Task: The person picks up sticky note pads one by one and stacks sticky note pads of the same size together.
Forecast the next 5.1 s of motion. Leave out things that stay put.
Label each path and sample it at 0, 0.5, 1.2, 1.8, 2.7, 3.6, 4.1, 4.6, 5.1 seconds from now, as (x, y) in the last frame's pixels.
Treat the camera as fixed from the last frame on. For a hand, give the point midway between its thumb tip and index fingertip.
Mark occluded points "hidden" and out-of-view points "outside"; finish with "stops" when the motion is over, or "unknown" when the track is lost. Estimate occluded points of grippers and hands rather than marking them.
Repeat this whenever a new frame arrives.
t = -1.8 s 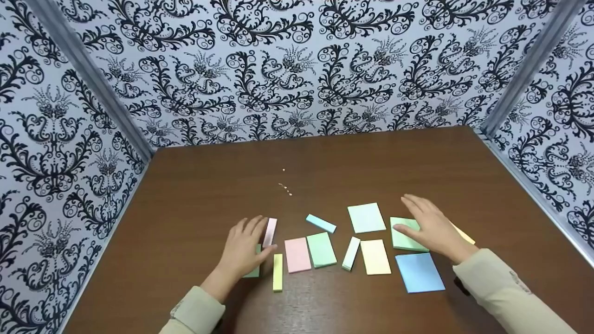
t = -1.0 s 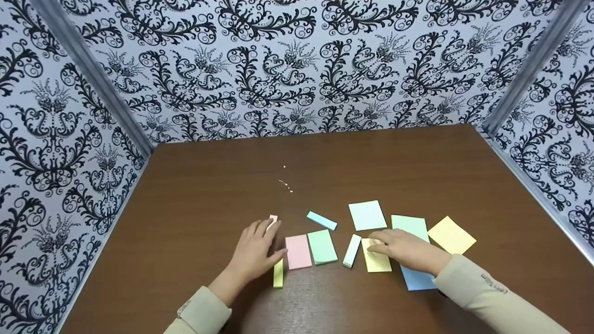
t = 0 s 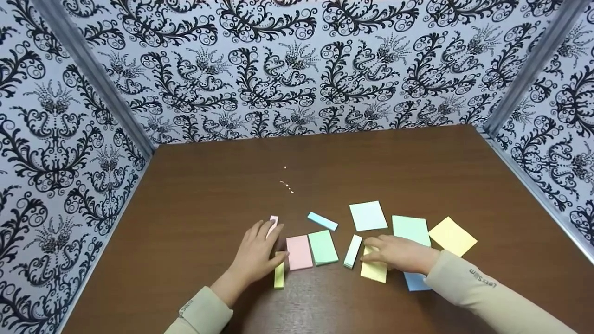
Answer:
yellow rectangular sticky note pad: (374, 264) (369, 276) (349, 284) (340, 285) (334, 281) stops
left hand: (286, 241) (292, 243) (298, 256) (319, 283) (315, 286) stops
right hand: (375, 265) (377, 273) (363, 293) (351, 294) (340, 284) (332, 252) (319, 249) (323, 253) (325, 253)

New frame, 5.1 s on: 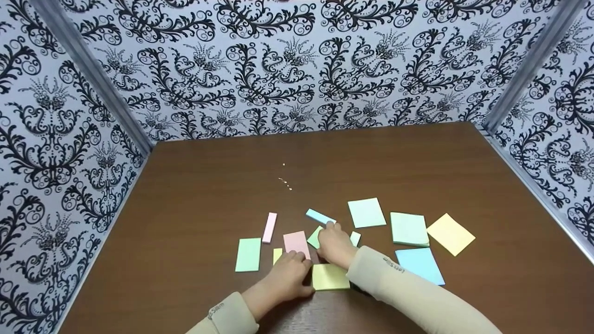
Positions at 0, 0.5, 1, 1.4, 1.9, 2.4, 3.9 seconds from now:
green rectangular sticky note pad: (325, 241) (327, 241) (330, 254) (334, 271) (333, 275) (330, 276) (329, 276)
right hand: (324, 250) (324, 244) (326, 255) (331, 274) (329, 277) stops

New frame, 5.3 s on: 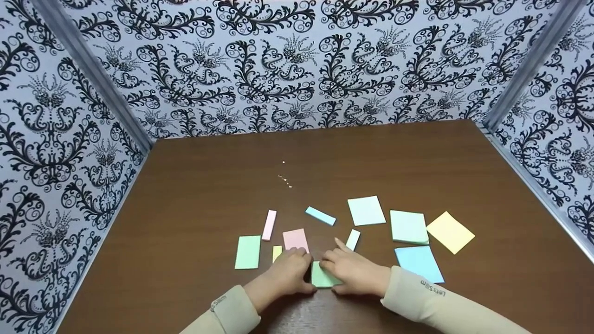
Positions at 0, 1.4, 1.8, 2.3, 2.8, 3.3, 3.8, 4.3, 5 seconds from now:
pink rectangular sticky note pad: (295, 243) (295, 243) (295, 243) (292, 240) (297, 241) (303, 242) (312, 237) (317, 239) (324, 238)
right hand: (327, 279) (335, 274) (327, 255) (294, 246) (291, 249) (309, 239) (319, 240) (327, 242) (335, 242)

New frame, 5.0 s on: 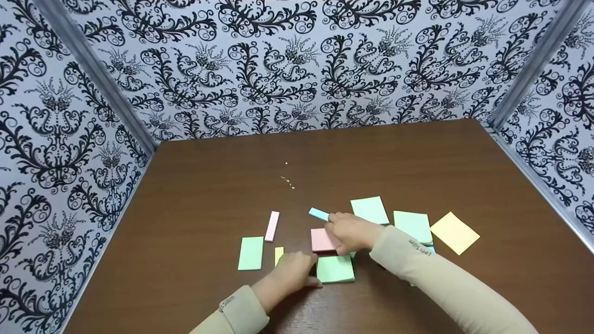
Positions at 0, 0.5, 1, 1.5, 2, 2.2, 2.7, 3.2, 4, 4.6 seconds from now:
right hand: (338, 243) (333, 243) (328, 235) (325, 239) (321, 242) (319, 241) (325, 245) stops

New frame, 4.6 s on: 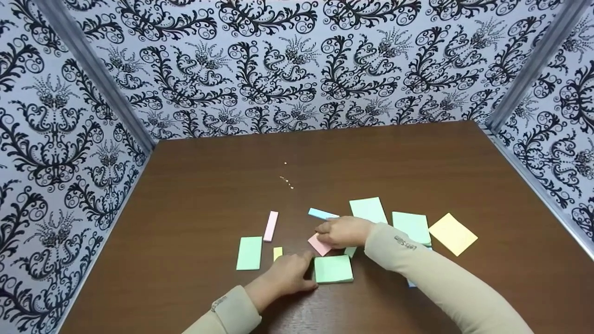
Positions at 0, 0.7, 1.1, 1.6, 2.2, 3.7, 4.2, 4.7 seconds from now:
pink rectangular sticky note pad: (325, 241) (324, 242) (324, 242) (329, 239) (333, 264) stops
right hand: (324, 243) (327, 246) (326, 245) (331, 244) (334, 267) (329, 271) stops

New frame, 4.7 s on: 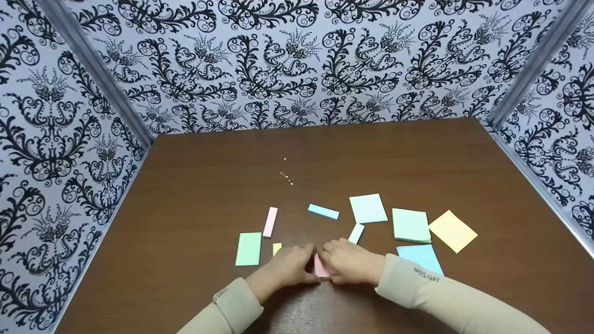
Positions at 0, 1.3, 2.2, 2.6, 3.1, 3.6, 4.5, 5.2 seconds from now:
green rectangular sticky note pad: (248, 249) (248, 249) (248, 249) (248, 249) (255, 243) (277, 228) (311, 228) (311, 231)
narrow pink sticky note pad: (270, 222) (270, 222) (270, 222) (270, 222) (273, 215) (285, 210) (292, 207) (292, 207)
right hand: (328, 267) (328, 266) (290, 240) (272, 248) (273, 244) (295, 233) (324, 227) (306, 231)

